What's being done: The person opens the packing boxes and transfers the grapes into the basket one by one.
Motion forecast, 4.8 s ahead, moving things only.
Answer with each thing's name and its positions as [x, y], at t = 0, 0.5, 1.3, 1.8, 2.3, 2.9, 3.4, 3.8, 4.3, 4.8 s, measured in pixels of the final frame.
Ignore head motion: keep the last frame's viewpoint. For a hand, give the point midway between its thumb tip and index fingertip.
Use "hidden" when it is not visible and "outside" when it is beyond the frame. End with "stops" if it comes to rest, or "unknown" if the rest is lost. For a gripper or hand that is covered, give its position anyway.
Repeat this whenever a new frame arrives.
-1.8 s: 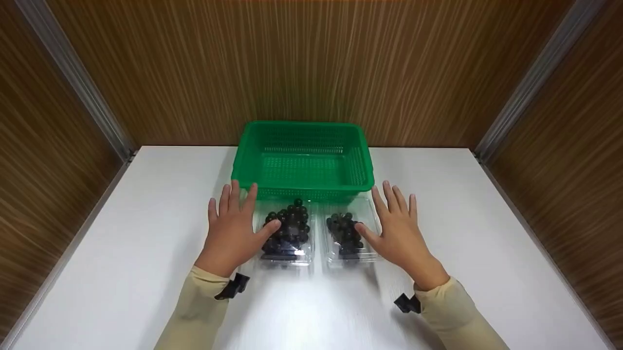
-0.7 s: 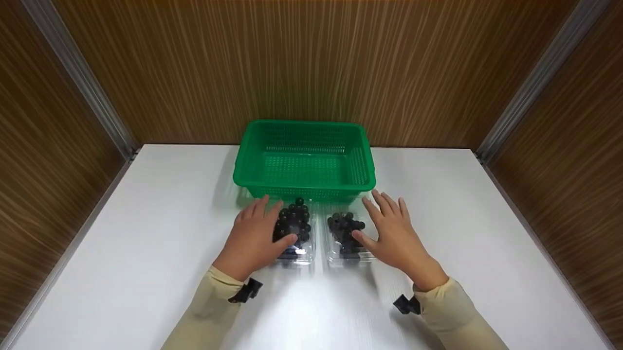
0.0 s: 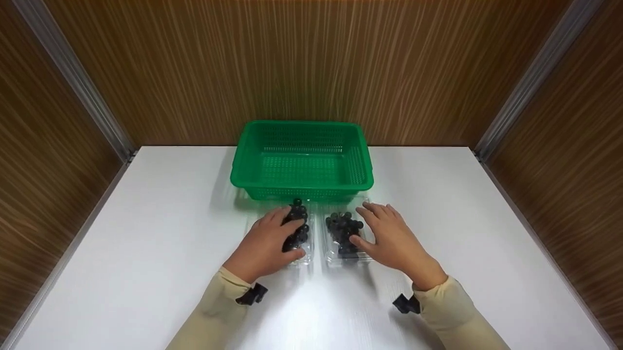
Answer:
clear plastic box with large grape bunch: [286, 232] [286, 233] [278, 233] [271, 232] [264, 231] [255, 230] stops
left hand: [308, 233] [308, 238] [301, 239] [294, 237] [285, 236] [277, 234] [276, 229] [292, 229] [314, 237] [314, 239]
right hand: [359, 221] [358, 222] [358, 223] [358, 223] [358, 225] [356, 227] [357, 227] [357, 229] [356, 235] [353, 236]

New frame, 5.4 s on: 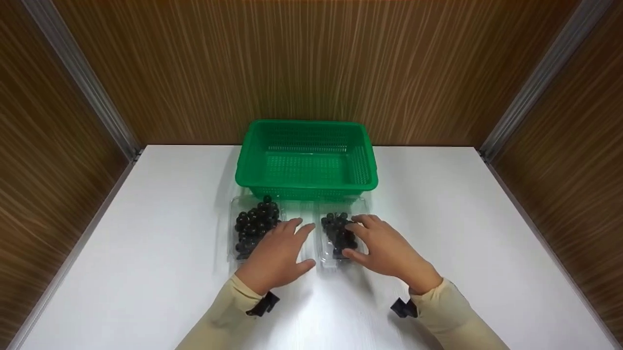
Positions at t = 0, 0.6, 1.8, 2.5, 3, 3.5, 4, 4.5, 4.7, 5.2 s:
clear plastic clamshell box for small grape bunch: [343, 233] [335, 233] [327, 232] stops
small bunch of dark grapes: [339, 232] [333, 234] [327, 233] [326, 233] [327, 233] stops
left hand: [318, 240] [325, 238] [338, 241] [336, 242] [334, 245] [334, 241] [342, 246] stops
right hand: [348, 238] [350, 226] [356, 249] [354, 253] [354, 254] [355, 257] [357, 261] [365, 254] stops

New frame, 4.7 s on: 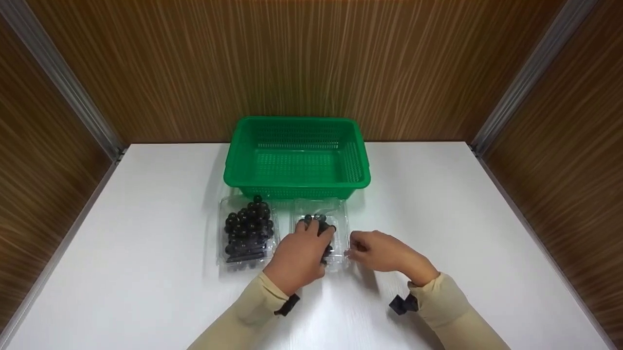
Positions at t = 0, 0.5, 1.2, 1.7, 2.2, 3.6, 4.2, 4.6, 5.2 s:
clear plastic clamshell box for small grape bunch: [319, 235] [320, 235] [315, 238] [305, 237] [315, 237] stops
small bunch of dark grapes: [320, 236] [321, 237] [315, 239] [304, 239] [314, 238] [316, 240] stops
left hand: [333, 245] [336, 244] [342, 246] [334, 246] [345, 247] [345, 239] [344, 235] [347, 237] [347, 232]
right hand: [359, 252] [358, 254] [354, 256] [345, 255] [353, 256] [353, 258] [352, 256] stops

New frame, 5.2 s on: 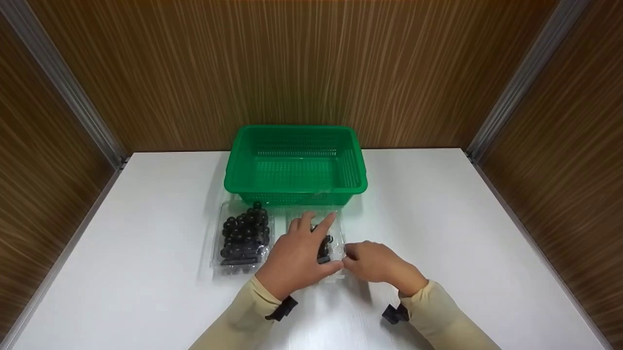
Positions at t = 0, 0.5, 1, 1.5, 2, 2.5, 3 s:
left hand: [345, 235] [344, 236] [342, 239] [343, 244] [345, 240] [330, 232] unknown

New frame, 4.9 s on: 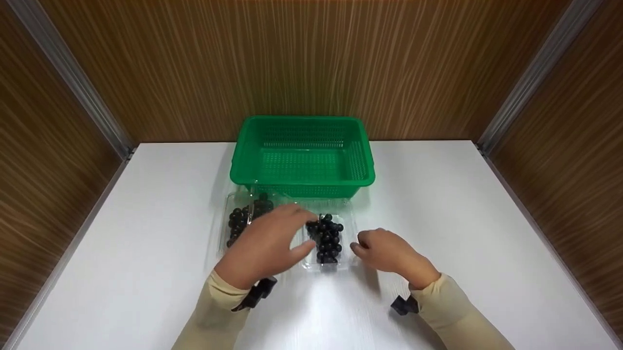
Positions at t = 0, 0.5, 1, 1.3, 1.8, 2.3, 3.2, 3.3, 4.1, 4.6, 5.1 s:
left hand: [317, 226] [320, 245] stops
right hand: [366, 246] [354, 232] [347, 239] [346, 244] stops

